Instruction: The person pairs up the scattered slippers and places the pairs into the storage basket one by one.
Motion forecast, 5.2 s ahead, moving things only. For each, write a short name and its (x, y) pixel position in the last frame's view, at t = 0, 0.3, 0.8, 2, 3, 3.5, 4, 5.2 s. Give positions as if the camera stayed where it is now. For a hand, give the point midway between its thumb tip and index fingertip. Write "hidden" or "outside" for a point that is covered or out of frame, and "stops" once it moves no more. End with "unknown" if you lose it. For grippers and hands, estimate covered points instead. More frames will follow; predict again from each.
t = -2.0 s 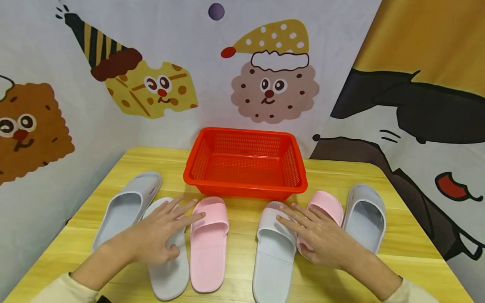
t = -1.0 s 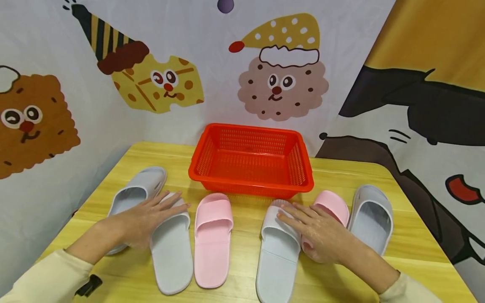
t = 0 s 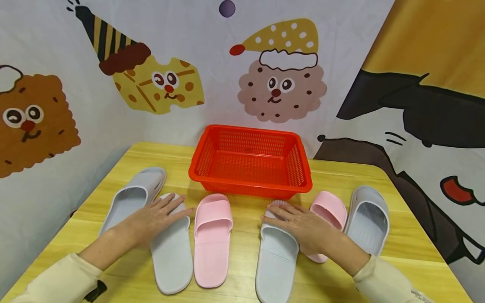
pale grey-white slide slipper: (171, 246) (171, 246) (172, 245) (176, 239) (180, 241) (182, 240) (185, 238) (191, 238)
pale grey-white slide slipper: (277, 252) (276, 253) (272, 254) (268, 252) (265, 252) (264, 251) (262, 246) (262, 238)
left hand: (171, 227) (170, 228) (170, 225) (174, 223) (176, 229) (176, 230) (179, 230) (182, 234)
right hand: (285, 231) (283, 234) (278, 238) (278, 238) (276, 240) (276, 240) (277, 239) (279, 235)

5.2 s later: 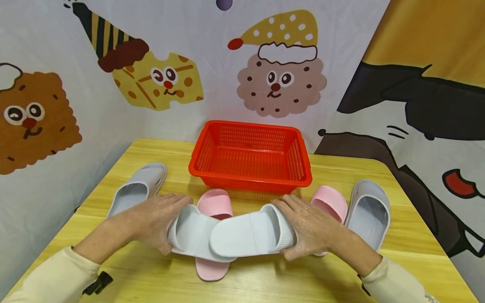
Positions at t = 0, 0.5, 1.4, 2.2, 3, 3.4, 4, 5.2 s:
pale grey-white slide slipper: (191, 233) (193, 232) (195, 232) (198, 231) (207, 231) (210, 232) stops
left hand: (182, 229) (186, 231) (192, 230) (200, 229) (213, 230) (217, 232) (220, 234) (221, 233)

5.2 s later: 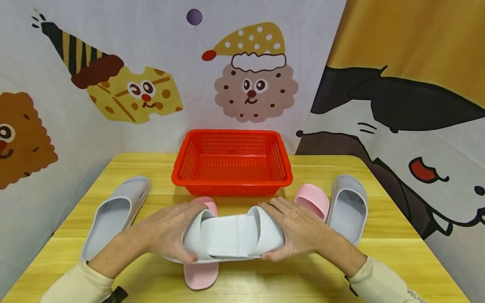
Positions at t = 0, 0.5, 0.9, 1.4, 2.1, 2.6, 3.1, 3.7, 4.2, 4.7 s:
pale grey-white slide slipper: (196, 238) (197, 239) (198, 239) (200, 237) (201, 238) (202, 239) (204, 241) (205, 241) (206, 242) (208, 243)
left hand: (205, 238) (205, 238) (207, 235) (210, 236) (209, 232) (210, 235) (212, 237) stops
right hand: (262, 232) (261, 233) (261, 234) (262, 233) (260, 233) (259, 235) (257, 236) (256, 237) stops

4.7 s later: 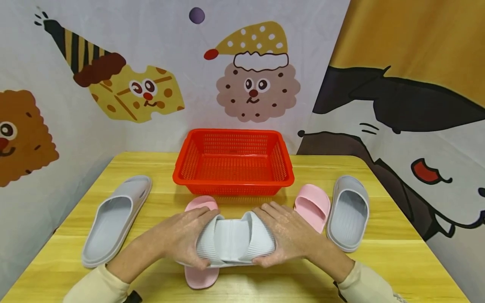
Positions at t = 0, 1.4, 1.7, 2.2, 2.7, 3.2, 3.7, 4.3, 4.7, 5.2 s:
pale grey-white slide slipper: (209, 242) (213, 243) (214, 243) (217, 245) (216, 244) (216, 246) (218, 247) (218, 246) (218, 241) (219, 233)
pale grey-white slide slipper: (244, 240) (243, 240) (243, 240) (243, 242) (243, 240) (243, 242) (245, 242) (245, 241) (243, 236) (245, 228)
left hand: (215, 239) (219, 239) (220, 240) (223, 243) (222, 241) (223, 241) (226, 244) (226, 242) (223, 240) (225, 235)
right hand: (254, 238) (250, 237) (250, 238) (248, 240) (246, 239) (247, 239) (248, 239) (247, 240) (244, 235) (245, 226)

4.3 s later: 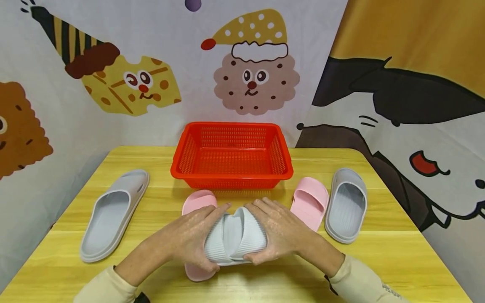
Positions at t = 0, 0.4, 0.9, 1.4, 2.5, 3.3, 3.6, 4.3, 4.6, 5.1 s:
pale grey-white slide slipper: (217, 241) (218, 236) (218, 228) (219, 226) (224, 232) (218, 234) (216, 234) (210, 226) (209, 223) (206, 212)
pale grey-white slide slipper: (244, 236) (243, 231) (244, 223) (245, 220) (256, 227) (251, 228) (248, 227) (243, 218) (242, 214) (238, 205)
left hand: (225, 237) (222, 235) (224, 230) (224, 227) (228, 231) (223, 234) (221, 233) (216, 224) (215, 220) (211, 212)
right hand: (246, 234) (243, 229) (245, 221) (246, 217) (272, 174) (284, 165) stops

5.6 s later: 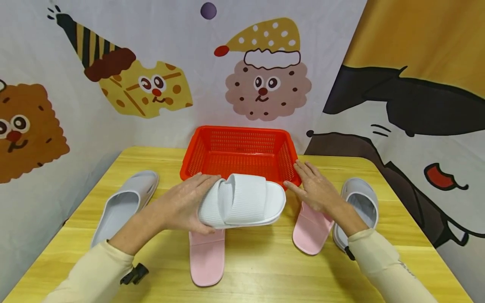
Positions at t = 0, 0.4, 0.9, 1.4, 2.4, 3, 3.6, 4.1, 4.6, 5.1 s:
pale grey-white slide slipper: (214, 205) (215, 201) (217, 193) (219, 187) (222, 178) (221, 175) (222, 169) (221, 163) (222, 159) (222, 155)
pale grey-white slide slipper: (246, 199) (246, 196) (246, 187) (247, 180) (250, 171) (247, 168) (246, 161) (245, 155) (245, 151) (244, 147)
left hand: (219, 205) (221, 200) (222, 193) (223, 186) (227, 177) (225, 174) (224, 169) (223, 162) (225, 158) (224, 156)

